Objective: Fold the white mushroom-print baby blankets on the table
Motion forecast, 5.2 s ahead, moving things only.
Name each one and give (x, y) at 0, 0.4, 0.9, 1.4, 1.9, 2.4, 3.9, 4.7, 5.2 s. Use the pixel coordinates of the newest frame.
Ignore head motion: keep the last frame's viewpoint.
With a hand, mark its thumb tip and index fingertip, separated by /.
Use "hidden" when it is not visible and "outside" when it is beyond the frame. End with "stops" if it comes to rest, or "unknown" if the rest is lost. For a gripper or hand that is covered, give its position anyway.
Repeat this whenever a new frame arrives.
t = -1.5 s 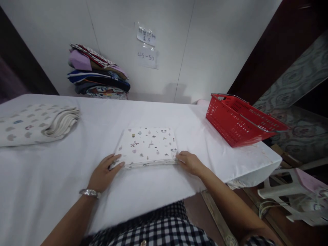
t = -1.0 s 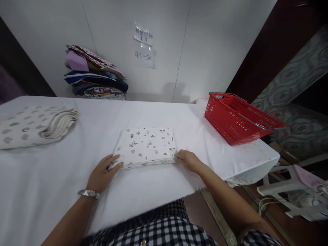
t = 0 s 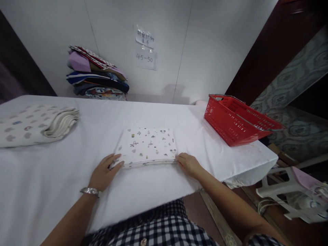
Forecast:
left hand: (121, 162)/(120, 156) (121, 163)/(120, 156) (121, 162)/(120, 156) (121, 165)/(121, 158) (113, 172)/(129, 158) (126, 173)/(135, 158) (121, 167)/(134, 153) stops
right hand: (179, 162)/(175, 160) (178, 162)/(175, 161) (179, 161)/(176, 159) (179, 163)/(175, 161) (174, 164)/(162, 157) (175, 160)/(164, 155) (172, 158)/(161, 153) stops

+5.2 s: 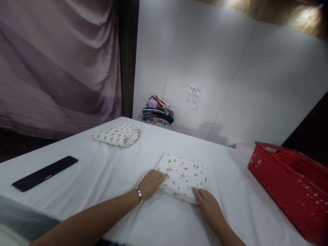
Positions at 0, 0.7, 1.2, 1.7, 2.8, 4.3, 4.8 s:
white blanket with small leaf and animal print: (182, 176) (182, 177) (188, 171) (179, 186) stops
left hand: (156, 182)/(168, 176) (155, 183)/(167, 176) (163, 159)/(171, 142) (167, 156)/(165, 154) (168, 159)/(167, 159) (170, 158)/(169, 160) (170, 158)/(168, 160)
right hand: (204, 200)/(193, 189) (204, 200)/(193, 189) (225, 185)/(209, 167) (203, 165)/(201, 160) (203, 172)/(203, 170) (202, 168)/(200, 169) (200, 167)/(198, 169)

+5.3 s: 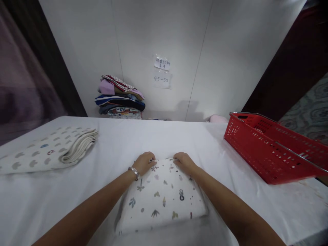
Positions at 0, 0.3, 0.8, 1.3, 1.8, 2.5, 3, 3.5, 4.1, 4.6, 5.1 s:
white blanket with small leaf and animal print: (163, 193) (163, 192) (162, 191) (161, 190) (162, 192) (162, 192) (168, 129) (160, 182) (159, 185) (156, 198) (161, 197)
left hand: (155, 161)/(154, 161) (155, 159)/(153, 161) (155, 158)/(153, 161) (156, 158)/(156, 156) (159, 161)/(155, 160) (158, 163)/(160, 159) (152, 134)/(152, 127) (142, 211)/(151, 203) (147, 223)/(147, 211) (145, 209)/(149, 202) (146, 208)/(148, 202)
right hand: (175, 161)/(173, 160) (175, 159)/(174, 160) (175, 158)/(173, 159) (169, 160)/(168, 157) (169, 164)/(173, 160) (173, 168)/(172, 158) (185, 138)/(181, 129) (180, 212)/(168, 201) (162, 204)/(152, 191) (159, 204)/(155, 192) (171, 173)/(171, 162)

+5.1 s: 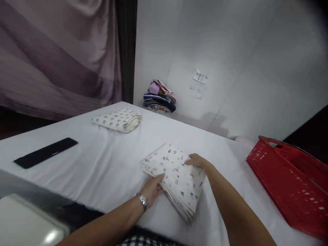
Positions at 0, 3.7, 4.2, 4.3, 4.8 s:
white blanket with gray mushroom print: (119, 120) (119, 120) (117, 120) (117, 120) (160, 158)
left hand: (166, 175)/(166, 174) (163, 174)/(167, 171) (118, 132)/(121, 123) (120, 129)/(122, 123) (164, 171)/(170, 160)

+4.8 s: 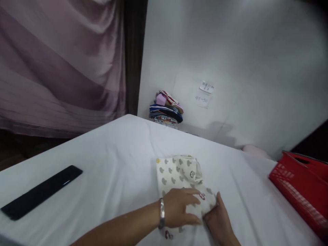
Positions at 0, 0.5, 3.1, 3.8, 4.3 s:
white blanket with gray mushroom print: (182, 186) (188, 195) (202, 190) (231, 212) (236, 219)
left hand: (196, 211)/(199, 193) (164, 170)/(157, 161) (169, 163)/(170, 155) (165, 166)/(167, 165) (195, 214)/(195, 217)
right hand: (214, 194)/(201, 189) (210, 198)/(209, 188) (236, 182)/(238, 183) outside outside

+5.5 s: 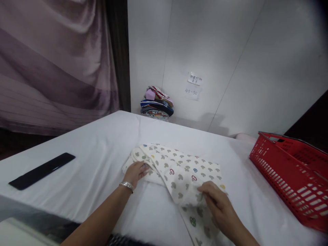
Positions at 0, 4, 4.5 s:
white blanket with gray mushroom print: (179, 178) hidden (164, 154)

